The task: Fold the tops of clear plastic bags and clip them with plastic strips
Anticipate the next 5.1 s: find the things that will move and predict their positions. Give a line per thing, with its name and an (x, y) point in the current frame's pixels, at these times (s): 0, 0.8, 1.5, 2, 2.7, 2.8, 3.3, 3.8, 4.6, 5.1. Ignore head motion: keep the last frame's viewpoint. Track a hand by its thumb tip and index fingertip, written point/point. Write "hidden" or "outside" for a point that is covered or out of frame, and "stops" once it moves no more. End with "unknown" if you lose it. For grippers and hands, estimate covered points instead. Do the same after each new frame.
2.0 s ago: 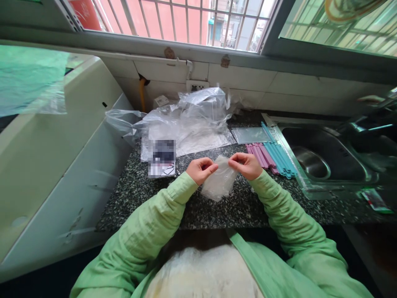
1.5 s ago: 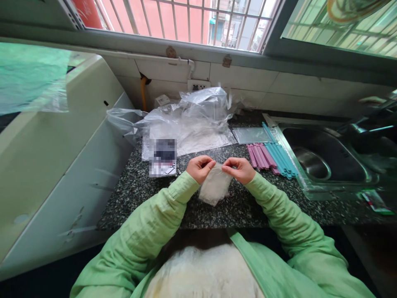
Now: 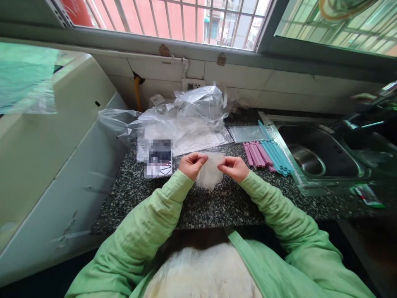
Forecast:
small clear plastic bag: (210, 171) (208, 166) (208, 162) (208, 160) (207, 165) (207, 166) (209, 171) (210, 174) (207, 175) (206, 179)
pink plastic sealing clip: (247, 154) (247, 154) (247, 154) (247, 154) (247, 154) (247, 154) (248, 152) (241, 151) (213, 159) (217, 160)
left hand: (209, 157)/(207, 160) (205, 153)/(198, 163) (203, 152)/(201, 156) (202, 152)/(200, 156) (202, 154)/(200, 155) (203, 154)/(200, 156) (208, 158)/(205, 157) (212, 161)/(209, 161) (209, 159)/(206, 161) (207, 163)/(209, 161)
right hand: (216, 167)/(221, 170) (211, 171)/(216, 174) (212, 172)/(214, 172) (213, 171)/(216, 173) (225, 166)/(226, 166) (238, 159)/(240, 160) (246, 160)/(253, 159) (244, 155)/(245, 156) (223, 165)/(221, 167) (223, 159)/(222, 167)

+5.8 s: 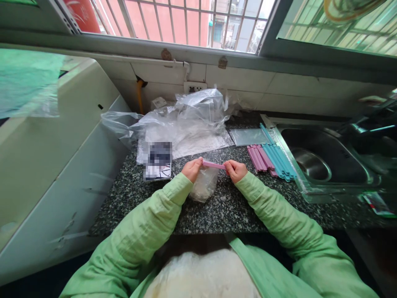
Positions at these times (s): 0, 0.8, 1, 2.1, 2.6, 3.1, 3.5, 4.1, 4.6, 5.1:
right hand: (225, 162)/(222, 169) (213, 173)/(218, 170) (214, 173)/(217, 171) (216, 174)/(218, 174) (217, 174)/(218, 174) (217, 174)/(218, 174) stops

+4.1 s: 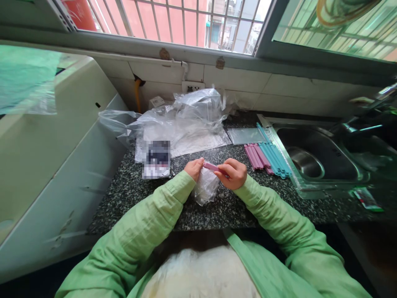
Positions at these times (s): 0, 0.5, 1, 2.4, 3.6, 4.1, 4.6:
small clear plastic bag: (206, 186) (206, 185) (206, 184) (204, 177) (202, 175) stops
pink plastic sealing clip: (212, 167) (213, 166) (215, 167) (225, 162) (229, 158) stops
left hand: (208, 156)/(204, 167) (207, 156)/(204, 167) (206, 156)/(203, 166) (199, 151)/(198, 161) (194, 146)/(195, 158) stops
right hand: (215, 172)/(217, 169) (215, 171)/(218, 168) (218, 171)/(220, 167) (234, 162)/(237, 161) (244, 159)/(244, 158) (246, 156)/(243, 155) (246, 155)/(243, 153)

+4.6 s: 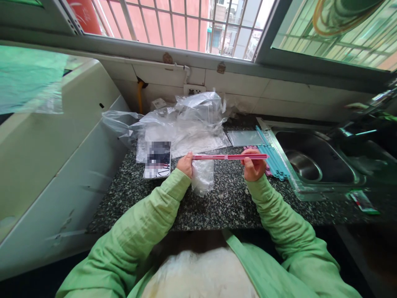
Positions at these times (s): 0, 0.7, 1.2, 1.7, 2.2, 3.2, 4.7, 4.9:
pink plastic sealing clip: (228, 157) (230, 159) (228, 162) (226, 162) (230, 158) (225, 162) (222, 164) (222, 164)
left hand: (194, 147)/(194, 160) (195, 149)/(196, 160) (196, 150)/(195, 162) (195, 148)/(196, 161) (201, 158)/(199, 159) (203, 157)/(201, 156) (204, 158)/(204, 160) (205, 158)/(203, 160)
right hand: (245, 157)/(242, 154) (235, 160)/(233, 158) (226, 164)/(227, 162) (225, 165)/(225, 163) (229, 161)/(229, 159) (222, 163)/(222, 162) (221, 166)/(221, 164) (220, 167)/(220, 165)

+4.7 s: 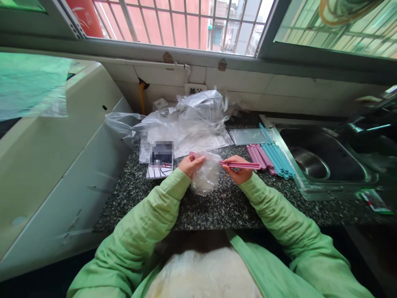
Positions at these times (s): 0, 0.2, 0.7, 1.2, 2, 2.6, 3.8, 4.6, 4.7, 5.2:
small clear plastic bag: (206, 174) (206, 174) (206, 173) (208, 173) (209, 175) (208, 175) (205, 173) (205, 183) stops
pink plastic sealing clip: (225, 163) (224, 163) (224, 162) (226, 163) (214, 164) (210, 160) (211, 161) (214, 167) stops
left hand: (206, 157)/(206, 159) (207, 158)/(205, 160) (206, 157)/(203, 158) (207, 159)/(206, 159) (208, 160)/(207, 161) (208, 161)/(206, 160) (206, 156)/(203, 159) (215, 167)/(209, 168) stops
right hand: (224, 165)/(223, 163) (223, 166)/(222, 164) (227, 165)/(226, 162) (228, 166)/(227, 162) (225, 168)/(222, 164) (222, 166)/(221, 162) (220, 168)/(220, 163) (214, 175)/(217, 176) stops

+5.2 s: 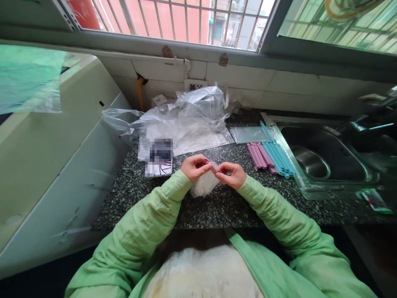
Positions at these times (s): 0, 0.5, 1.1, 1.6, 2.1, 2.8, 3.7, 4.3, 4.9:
small clear plastic bag: (205, 182) (205, 182) (206, 181) (209, 181) (217, 177) (218, 174) (222, 168) (223, 167) (214, 176)
pink plastic sealing clip: (213, 166) (213, 165) (212, 165) (213, 164) (219, 158) (222, 155) (228, 151) (228, 151) (217, 161)
left hand: (214, 165)/(209, 168) (215, 165)/(209, 170) (213, 163)/(208, 169) (213, 163)/(207, 168) (217, 168)/(209, 174) (219, 169)/(210, 175) (220, 172)/(213, 178) (219, 170)/(209, 173) (213, 161)/(206, 165)
right hand: (214, 174)/(217, 175) (214, 174)/(217, 175) (215, 172)/(218, 173) (218, 168)/(218, 170) (225, 161)/(224, 163) (227, 158)/(226, 161) (232, 153)/(230, 156) (232, 154)/(231, 156) (221, 166)/(224, 166)

